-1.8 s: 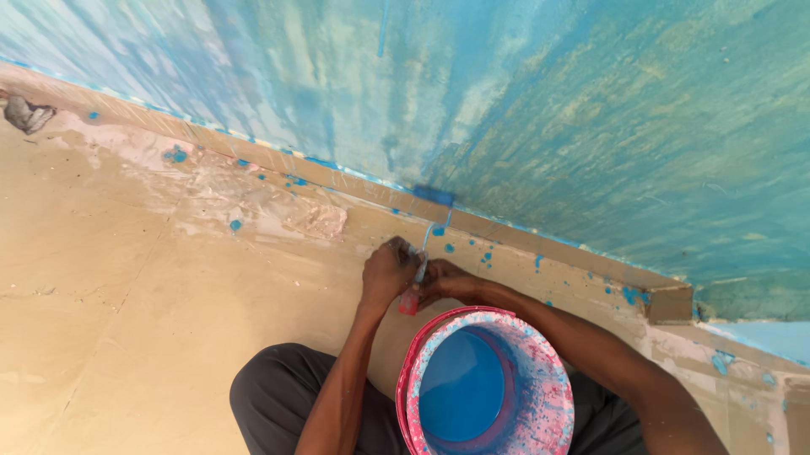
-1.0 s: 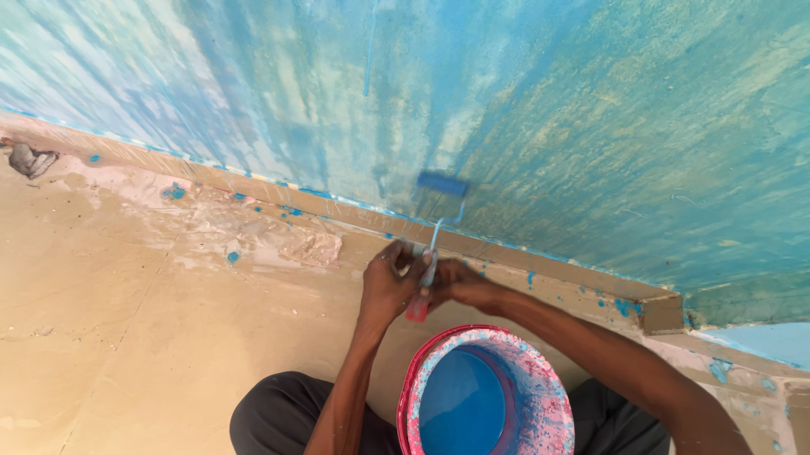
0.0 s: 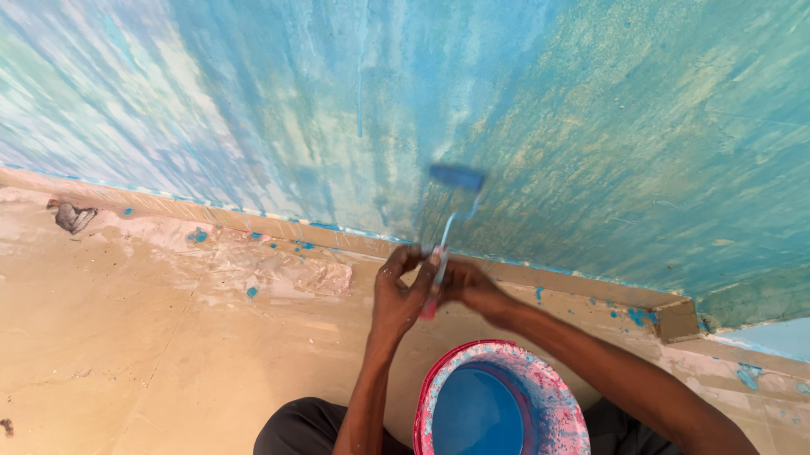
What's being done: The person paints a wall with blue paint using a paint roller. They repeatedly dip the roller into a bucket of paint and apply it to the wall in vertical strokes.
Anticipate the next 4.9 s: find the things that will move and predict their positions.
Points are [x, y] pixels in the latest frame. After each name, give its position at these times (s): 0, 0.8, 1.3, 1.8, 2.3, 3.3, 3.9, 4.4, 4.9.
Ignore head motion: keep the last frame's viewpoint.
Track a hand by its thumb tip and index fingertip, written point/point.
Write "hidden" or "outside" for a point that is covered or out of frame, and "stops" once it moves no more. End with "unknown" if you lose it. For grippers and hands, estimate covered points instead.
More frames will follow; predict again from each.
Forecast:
small blue paint roller with red handle: [443, 244] [433, 257] [516, 238] [531, 380] [485, 391] [560, 343] [489, 353] [488, 348] [465, 333]
paint-splattered pink bucket: [500, 412] [500, 412] [500, 412] [500, 429] [490, 410] [421, 364] stops
left hand: [434, 259]/[433, 253] [423, 260]/[426, 267] [434, 280]/[427, 265] [433, 363]/[423, 361] [426, 344]/[424, 350] [324, 314]/[313, 313] outside [342, 398]/[332, 386] [343, 363]/[337, 359]
right hand: [429, 296]/[427, 284] [424, 306]/[418, 296] [505, 297]/[493, 282] [584, 421]/[582, 388] [492, 394]/[507, 382] [603, 394]/[624, 361] [525, 392]/[529, 366] [530, 378]/[536, 349] [502, 367]/[508, 338]

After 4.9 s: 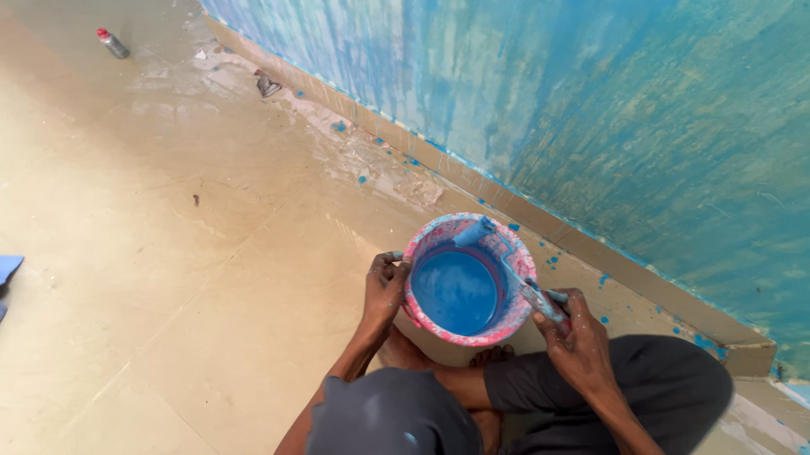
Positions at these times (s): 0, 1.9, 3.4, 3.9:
small blue paint roller with red handle: [516, 276] [510, 242] [666, 25] [601, 111]
paint-splattered pink bucket: [470, 278] [425, 274] stops
left hand: [406, 260]/[403, 259] [322, 258]/[324, 250] [608, 99]/[620, 69] [567, 157]/[578, 127]
right hand: [538, 314]/[555, 296] [497, 272]/[498, 261] [624, 78]/[629, 73] [579, 144]/[591, 128]

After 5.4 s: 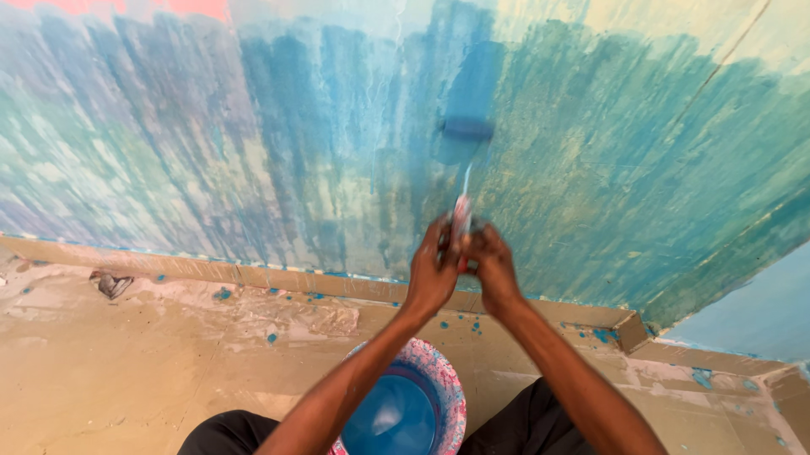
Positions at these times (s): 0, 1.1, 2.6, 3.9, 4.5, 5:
small blue paint roller with red handle: [464, 193] [470, 175] [465, 206] [446, 215] [443, 227] [435, 273]
left hand: [463, 235]/[450, 207] [465, 229]/[452, 201] [457, 258]/[447, 229] [436, 269]/[429, 243] [436, 277]/[427, 253] [434, 310]/[426, 288]
right hand: [463, 236]/[463, 216] [467, 230]/[468, 209] [464, 261]/[465, 242] [441, 265]/[441, 249] [441, 275]/[439, 261] [435, 308]/[432, 297]

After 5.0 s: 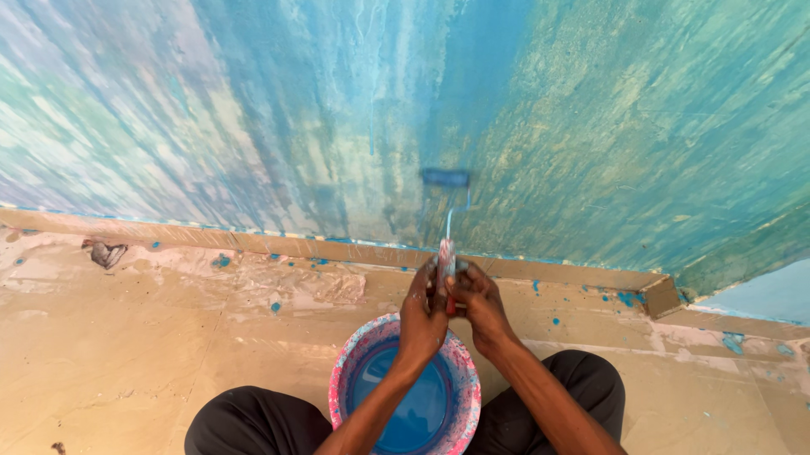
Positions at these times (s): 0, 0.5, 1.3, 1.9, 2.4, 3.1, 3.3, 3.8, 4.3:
small blue paint roller with red handle: [448, 238] [454, 222] [461, 238] [452, 248] [457, 227] [447, 264] [445, 265] [443, 283] [440, 297]
left hand: [446, 279]/[437, 254] [448, 261]/[441, 234] [449, 277]/[451, 247] [435, 285]/[442, 269] [428, 278]/[437, 251] [428, 296]/[437, 288] [429, 298]/[436, 288] [430, 310]/[436, 307] [430, 318]/[435, 320]
right hand: [447, 276]/[444, 263] [449, 259]/[450, 243] [452, 273]/[455, 256] [446, 283]/[448, 264] [452, 271]/[453, 253] [443, 300]/[446, 286] [441, 301]/[444, 287] [435, 321]/[439, 310] [432, 328]/[438, 320]

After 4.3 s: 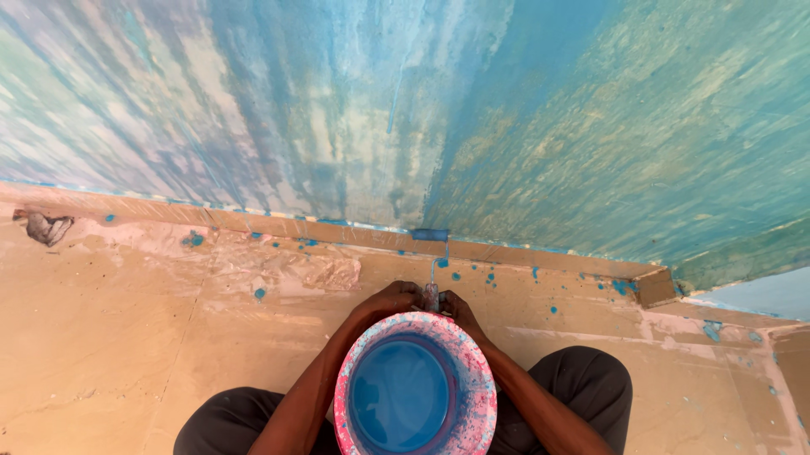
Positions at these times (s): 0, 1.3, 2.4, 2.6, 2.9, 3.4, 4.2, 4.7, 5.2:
small blue paint roller with red handle: [432, 278] [444, 245] [462, 228] [457, 231] [447, 254] [450, 221] [433, 252] [432, 227] [424, 271]
left hand: [421, 299]/[425, 301] [433, 276]/[435, 269] [433, 274]/[442, 256] [434, 273]/[442, 259] [433, 284]/[437, 278] [432, 257]/[436, 244] [427, 273]/[419, 275] [421, 256]/[417, 249] [421, 284]/[417, 293]
right hand: [424, 311]/[429, 301] [437, 278]/[440, 264] [452, 268]/[455, 248] [449, 269]/[452, 251] [442, 286]/[445, 272] [440, 260]/[442, 240] [429, 287]/[430, 269] [426, 267]/[429, 251] [415, 304]/[421, 292]

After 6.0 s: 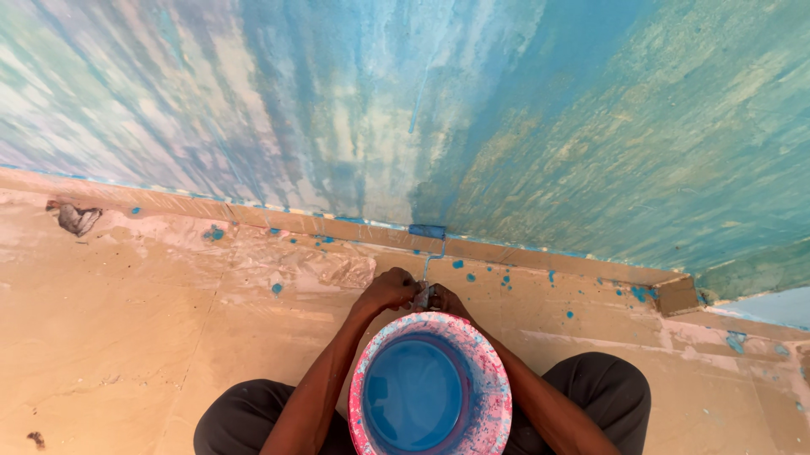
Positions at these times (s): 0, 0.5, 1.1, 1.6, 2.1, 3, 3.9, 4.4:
small blue paint roller with red handle: [425, 274] [420, 265] [419, 260] [420, 263] [488, 222] [465, 227] [522, 141] [543, 128]
left hand: [422, 285]/[412, 296] [415, 274]/[404, 277] [414, 271]/[403, 273] [416, 276]/[405, 279] [445, 257]/[451, 236] [450, 256]/[451, 247] [473, 265]/[463, 204] [479, 283]/[473, 211]
right hand: [411, 307]/[414, 290] [401, 298]/[406, 280] [401, 293]/[406, 277] [407, 299]/[408, 276] [471, 263]/[474, 245] [456, 261]/[456, 244] [494, 198]/[497, 178] [519, 192]/[520, 174]

